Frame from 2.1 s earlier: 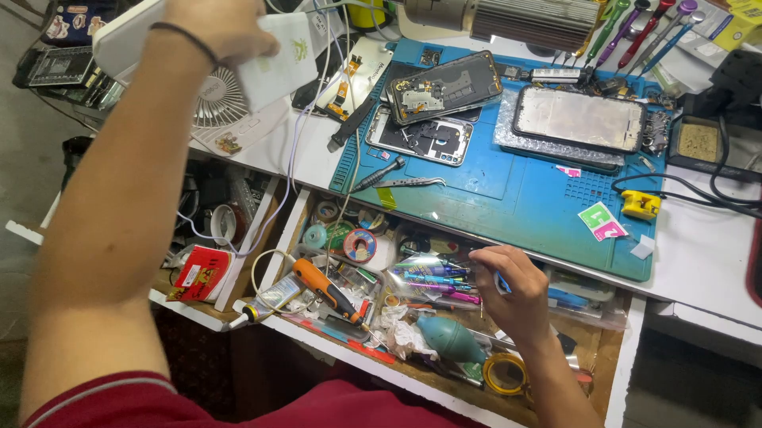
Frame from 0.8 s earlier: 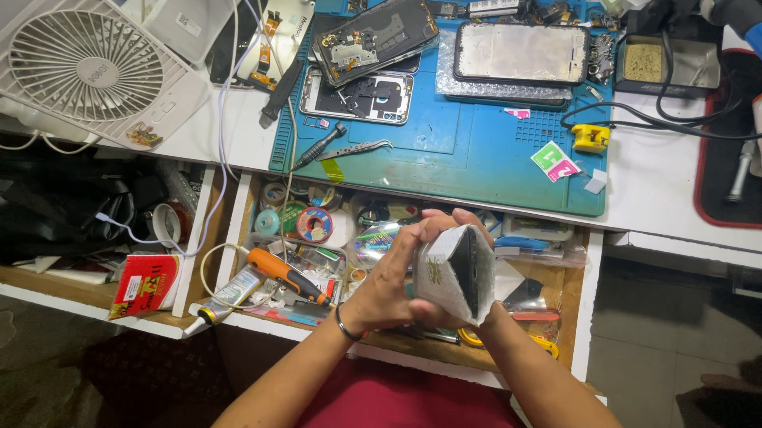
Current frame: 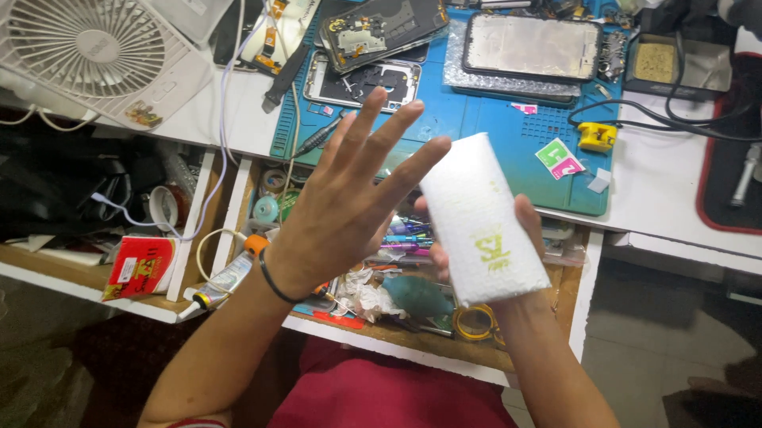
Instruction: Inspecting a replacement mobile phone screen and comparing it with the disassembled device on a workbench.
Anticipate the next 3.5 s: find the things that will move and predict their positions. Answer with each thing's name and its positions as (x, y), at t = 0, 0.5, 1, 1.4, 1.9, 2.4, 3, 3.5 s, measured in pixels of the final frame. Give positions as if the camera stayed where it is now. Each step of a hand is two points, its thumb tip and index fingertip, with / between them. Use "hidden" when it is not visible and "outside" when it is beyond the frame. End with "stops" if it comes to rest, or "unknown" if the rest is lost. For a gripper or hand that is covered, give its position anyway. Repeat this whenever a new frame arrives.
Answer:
white bubble-wrap sleeve with yellow logo: (482, 220) (525, 199) (551, 201) (568, 202) (570, 199) (592, 176) (615, 197) (701, 201)
backless phone with exposed circuit board: (496, 258) (512, 252) (505, 277) (489, 266) (474, 262) (476, 262) (432, 193) (439, 211)
black phone battery: hidden hidden hidden hidden hidden hidden (429, 206) (434, 224)
left hand: (389, 180)/(442, 145) (504, 243)/(509, 246) (473, 305)/(494, 306) (492, 345)/(472, 262) (469, 308)/(457, 261) (456, 307)/(467, 260) (408, 192)/(464, 189) (422, 216)/(474, 208)
right hand: (522, 198)/(434, 183) (596, 201)/(530, 152) (606, 211)/(554, 157) (605, 221)/(572, 162) (587, 218)/(576, 163) (591, 190)/(591, 156) (622, 197)/(601, 151) (728, 252)/(713, 193)

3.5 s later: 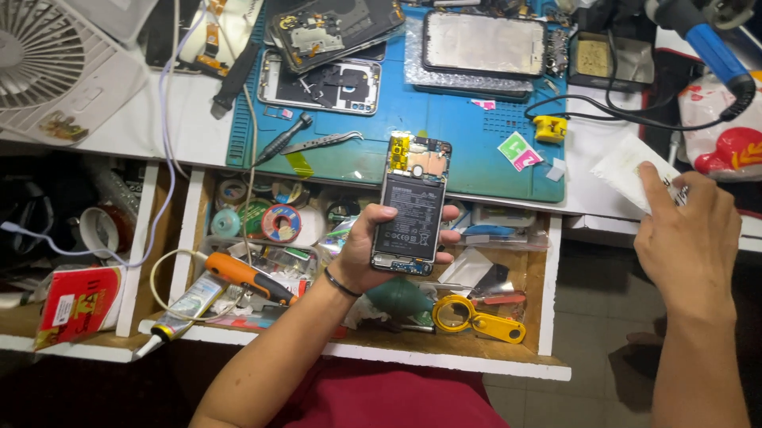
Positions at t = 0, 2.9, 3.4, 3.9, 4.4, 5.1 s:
white bubble-wrap sleeve with yellow logo: (643, 176) (678, 167) stops
backless phone with exposed circuit board: (412, 204) (467, 177) (543, 162) (469, 184) (456, 191) (456, 197)
flat translucent white pouch with labels: hidden hidden (430, 176) (413, 175) (410, 167) (410, 167)
black phone battery: (408, 219) (457, 190) (531, 176) (464, 200) (449, 207) (449, 211)
right hand: (661, 218)/(646, 168) (478, 174)/(456, 155) (552, 164)/(539, 130) (476, 183)/(461, 161) (469, 191)/(452, 169) (450, 189)/(424, 161)

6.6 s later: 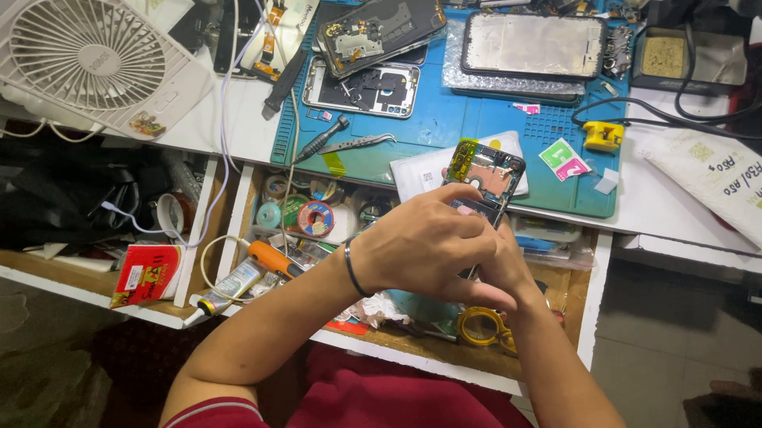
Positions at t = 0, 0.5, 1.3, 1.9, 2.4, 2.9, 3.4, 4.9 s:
backless phone with exposed circuit board: (479, 196) (472, 200) (493, 203) (500, 208) (491, 206) (471, 207) (482, 205) (495, 209)
black phone battery: hidden hidden (478, 217) (493, 222) (485, 216) (468, 218) (474, 217) (483, 214)
left hand: (512, 306)/(478, 260) (511, 306)/(477, 256) (480, 255)/(458, 187) (475, 242)/(496, 238) (470, 250)/(477, 259) (459, 261)/(472, 268) (467, 269)/(475, 272) (481, 248)/(507, 243)
right hand: (466, 212)/(458, 216) (459, 207)/(449, 202) (514, 197)/(479, 161) (544, 186)/(485, 155) (543, 185)/(470, 167) (517, 179)/(430, 177) (532, 180)/(439, 184) (540, 189)/(463, 179)

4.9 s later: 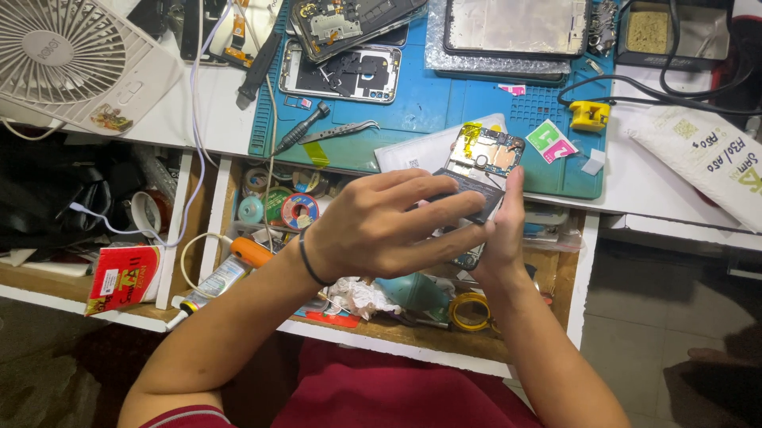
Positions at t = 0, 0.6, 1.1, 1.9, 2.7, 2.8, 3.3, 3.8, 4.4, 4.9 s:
backless phone with exposed circuit board: (476, 193) (543, 205) (522, 217) (518, 178) (490, 187) (486, 189) (478, 192) (463, 197) stops
black phone battery: (464, 199) hidden hidden hidden (554, 165) stops
left hand: (462, 235)/(488, 228) (457, 175)/(467, 167) (555, 197)/(569, 167) (462, 232)/(449, 169) (460, 289)/(426, 258) (465, 283)/(433, 247) (473, 270)/(434, 232) (477, 247)/(435, 224) (444, 235)/(403, 228) (467, 270)/(429, 242)
right hand: (522, 170)/(443, 164) (620, 184)/(514, 135) (594, 189)/(487, 172) (570, 204)/(510, 142) (544, 180)/(456, 150) (536, 183)/(452, 151) (527, 187)/(445, 155) (503, 188)/(420, 200) (518, 177)/(428, 161) (512, 179)/(442, 160)

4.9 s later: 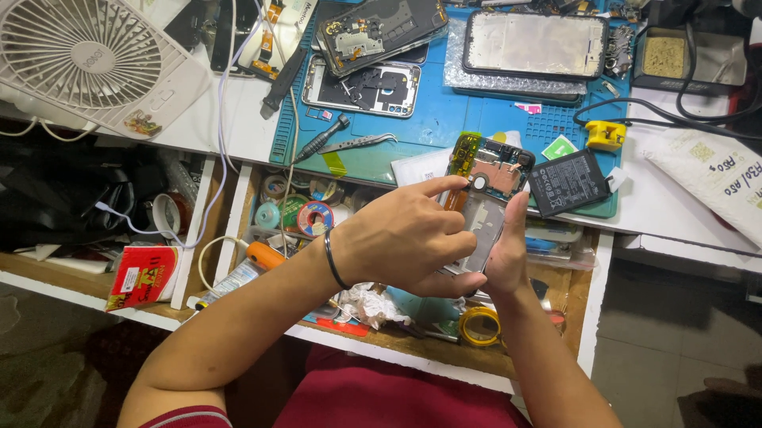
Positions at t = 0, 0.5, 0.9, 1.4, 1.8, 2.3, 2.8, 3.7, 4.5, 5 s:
left hand: (484, 281)/(446, 252) (490, 282)/(460, 264) (493, 265)/(461, 256) (480, 261)/(461, 248) (482, 240)/(462, 235) (484, 263)/(451, 259) (492, 271)/(459, 256) (491, 267)/(466, 248) (476, 202)/(500, 165) (476, 174)/(476, 184)
right hand: (529, 194)/(460, 173) (529, 195)/(459, 175) (523, 195)/(443, 183) (509, 198)/(428, 220) (548, 188)/(462, 163) (543, 196)/(452, 178) (537, 199)/(467, 174) (516, 199)/(434, 196) (552, 193)/(488, 153) (550, 194)/(470, 159)

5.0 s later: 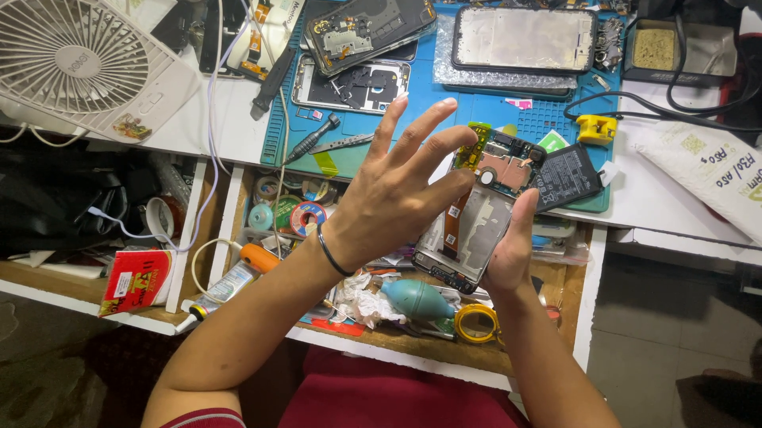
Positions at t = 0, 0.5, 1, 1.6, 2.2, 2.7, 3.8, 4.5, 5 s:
backless phone with exposed circuit board: (480, 208) (510, 195) (530, 189) (460, 221) (467, 222) (477, 210) (459, 227) (461, 233) (449, 229)
left hand: (462, 172)/(463, 182) (445, 225)/(434, 164) (492, 264)/(444, 161) (404, 240)/(449, 151) (403, 205)/(447, 114) (430, 193)/(437, 169) (420, 211)/(419, 213) (461, 299)/(423, 261) (480, 304)/(431, 250)
right hand: (537, 190)/(459, 157) (574, 186)/(492, 150) (586, 204)/(502, 158) (567, 175)/(478, 177) (499, 186)/(421, 191) (528, 199)/(438, 158) (535, 176)/(429, 181) (511, 199)/(447, 158) (481, 202)/(434, 170)

